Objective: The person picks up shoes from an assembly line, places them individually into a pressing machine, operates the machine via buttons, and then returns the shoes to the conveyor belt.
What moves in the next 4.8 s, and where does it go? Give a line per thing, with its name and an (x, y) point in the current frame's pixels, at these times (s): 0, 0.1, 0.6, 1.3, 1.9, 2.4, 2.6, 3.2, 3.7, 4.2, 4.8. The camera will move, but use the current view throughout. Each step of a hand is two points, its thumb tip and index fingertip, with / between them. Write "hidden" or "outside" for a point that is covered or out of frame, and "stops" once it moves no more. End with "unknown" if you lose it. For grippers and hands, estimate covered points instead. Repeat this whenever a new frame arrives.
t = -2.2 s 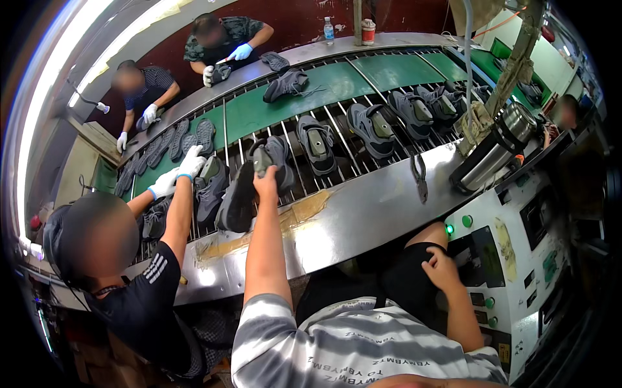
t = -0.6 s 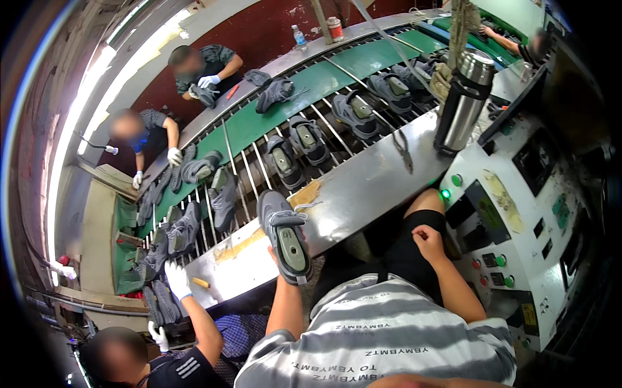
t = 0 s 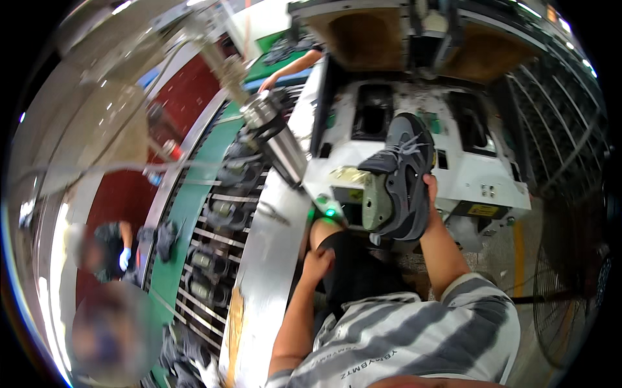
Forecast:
grey sneaker on green last: (400, 178) (436, 170) (492, 124) (474, 113) (473, 113) hidden hidden hidden hidden hidden hidden
grey sneaker on green last: (165, 334) (165, 334) (165, 334) (165, 334) (165, 334) (165, 334) (165, 334) (165, 334) (168, 332) (177, 338) (187, 342)
left hand: (330, 251)/(329, 261) (343, 260)/(342, 272) (339, 251)/(344, 266) (356, 255)/(351, 267) (437, 221)/(429, 231) (285, 280)/(287, 285) (230, 322)/(237, 327) (178, 330)/(190, 331) (176, 336)/(184, 343) (184, 341)/(181, 350) (195, 358)/(198, 358)
right hand: (424, 173)/(403, 160) (456, 167)/(438, 156) (491, 100)/(505, 94) (469, 113)/(479, 104) (512, 223)/(507, 230) (362, 252)/(366, 252) (318, 254)/(322, 254) (286, 276)/(288, 276) (282, 279)/(284, 279) (284, 280)/(286, 280) (286, 284)/(285, 281)

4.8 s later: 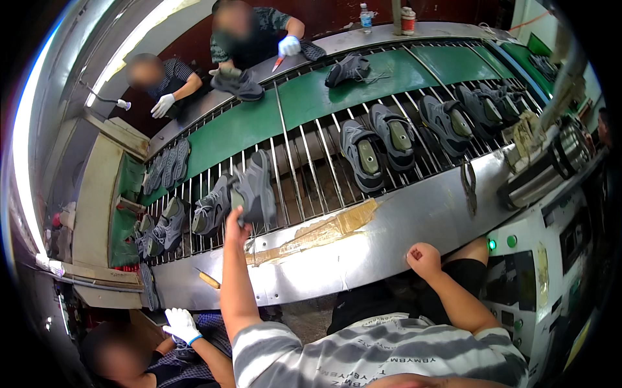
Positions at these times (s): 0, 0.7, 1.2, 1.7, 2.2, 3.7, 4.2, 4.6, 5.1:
grey sneaker on green last: (255, 190) (525, 282) (586, 242) (578, 237) (584, 234) hidden hidden hidden hidden
grey sneaker on green last: (237, 84) (237, 84) (237, 84) (237, 84) (237, 84) (252, 122) (267, 124) (269, 125) (324, 193)
left hand: (241, 208)/(244, 210) (464, 308)/(473, 297) (400, 246)/(403, 246) (402, 249)/(405, 249) (476, 249)/(476, 240) (238, 136)/(224, 142) (263, 136)/(256, 145) (267, 133)/(261, 135) (305, 211)/(303, 187)
right hand: (410, 255)/(413, 252) (537, 293)/(542, 273) (596, 230)/(598, 235) (585, 224)/(594, 234) (577, 246)/(589, 239) (420, 251)/(420, 250) (417, 247)/(416, 247) (415, 251)/(416, 250) (414, 255)/(416, 253)

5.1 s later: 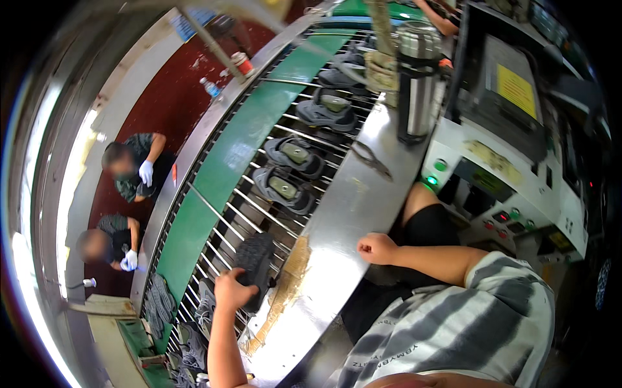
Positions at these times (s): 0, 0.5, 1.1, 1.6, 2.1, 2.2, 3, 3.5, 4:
grey sneaker on green last: hidden (583, 156) (581, 143) (574, 193) (314, 239) (284, 240) (264, 222) stops
grey sneaker on green last: (253, 269) (351, 268) (359, 250) (374, 242) (371, 247) (368, 244) (375, 246) (567, 202) (579, 148)
left hand: (254, 289)/(242, 273) (349, 276)/(336, 263) (352, 236)/(331, 217) (402, 239)/(390, 218) (305, 267)/(301, 244) (278, 264)/(272, 248) (292, 238)/(285, 242) (350, 233)/(347, 245) (349, 228)/(348, 241)
right hand: (365, 254)/(365, 251) (534, 186)/(539, 180) (574, 148)/(588, 147) (553, 197)/(561, 192) (391, 249)/(381, 221) (389, 245)/(384, 218) (395, 248)/(386, 234) (572, 237)/(578, 208) (578, 145)/(584, 140)

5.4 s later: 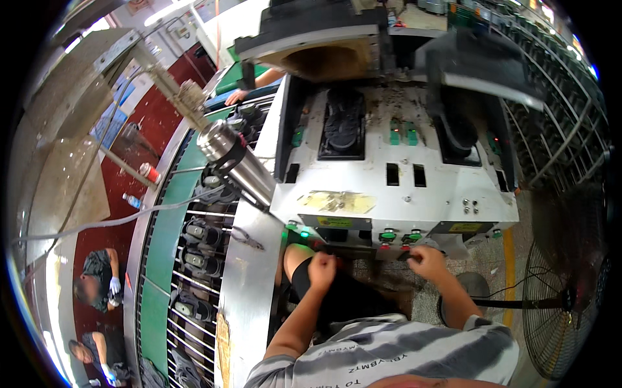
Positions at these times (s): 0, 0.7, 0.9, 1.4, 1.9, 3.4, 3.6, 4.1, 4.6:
grey sneaker on green last: (343, 118) (346, 116) (351, 110) (287, 207) (225, 342) (190, 321) stops
grey sneaker on green last: hidden hidden hidden (152, 381) (152, 381) (184, 376) (184, 375) (195, 368) (200, 313)
left hand: (328, 261)/(325, 266) (246, 355)/(251, 361) (244, 353)/(248, 359) (242, 293)/(262, 272) (224, 365)/(221, 346) (169, 367)/(188, 371) (171, 365)/(190, 371) (198, 380)/(203, 373) (217, 333)/(231, 300)
right hand: (412, 258)/(416, 254) (335, 113)/(364, 95) (340, 105)/(369, 84) (302, 215)/(297, 186) (251, 327)/(236, 315) (313, 275)/(313, 275) (314, 275)/(314, 275) (308, 280)/(306, 280) (255, 286)/(234, 281)

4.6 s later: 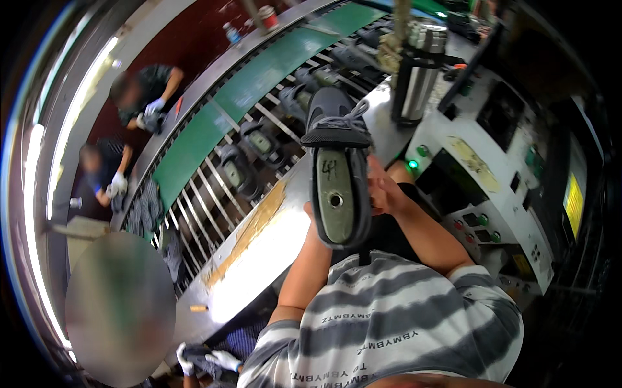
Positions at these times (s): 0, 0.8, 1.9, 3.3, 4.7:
grey sneaker on green last: hidden hidden (563, 188) (586, 217) (255, 225)
grey sneaker on green last: (338, 170) (527, 119) (509, 110) hidden hidden
left hand: (324, 202)/(359, 177) (322, 200)/(324, 198) (357, 185)/(355, 180) (351, 204)/(355, 198) (243, 243)/(244, 231)
right hand: (392, 180)/(366, 160) (533, 119)/(548, 116) (523, 123)/(534, 123) (564, 213)/(574, 226) (332, 232)/(329, 224)

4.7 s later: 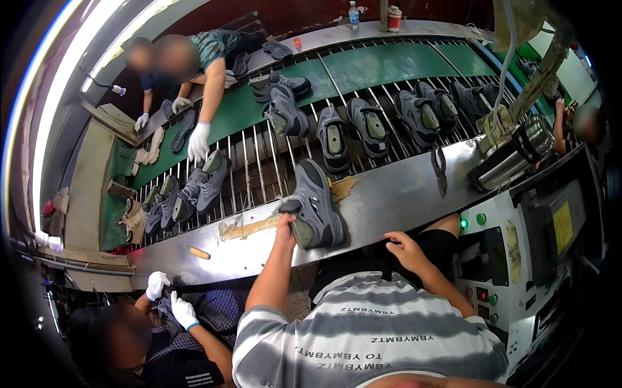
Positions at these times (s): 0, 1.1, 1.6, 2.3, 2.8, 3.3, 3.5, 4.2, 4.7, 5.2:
grey sneaker on green last: (313, 204) (253, 175) (256, 173) (266, 165) (293, 146) (309, 147) stops
grey sneaker on green last: (285, 111) (285, 111) (262, 114) (299, 106) (497, 260) (554, 329) (565, 322) (555, 309) stops
left hand: (292, 215)/(296, 204) (237, 170)/(231, 166) (256, 185)/(240, 179) (259, 181)/(248, 170) (294, 156)/(276, 145) (393, 196)/(394, 196) (397, 203)/(397, 203) (396, 202)/(395, 201) (415, 210)/(413, 209) (475, 319)/(472, 317)
right hand: (388, 246)/(386, 237) (392, 239)/(392, 230) (272, 129)/(291, 114) (320, 105)/(323, 92) (501, 286)/(524, 251) (550, 338)/(562, 341) unknown

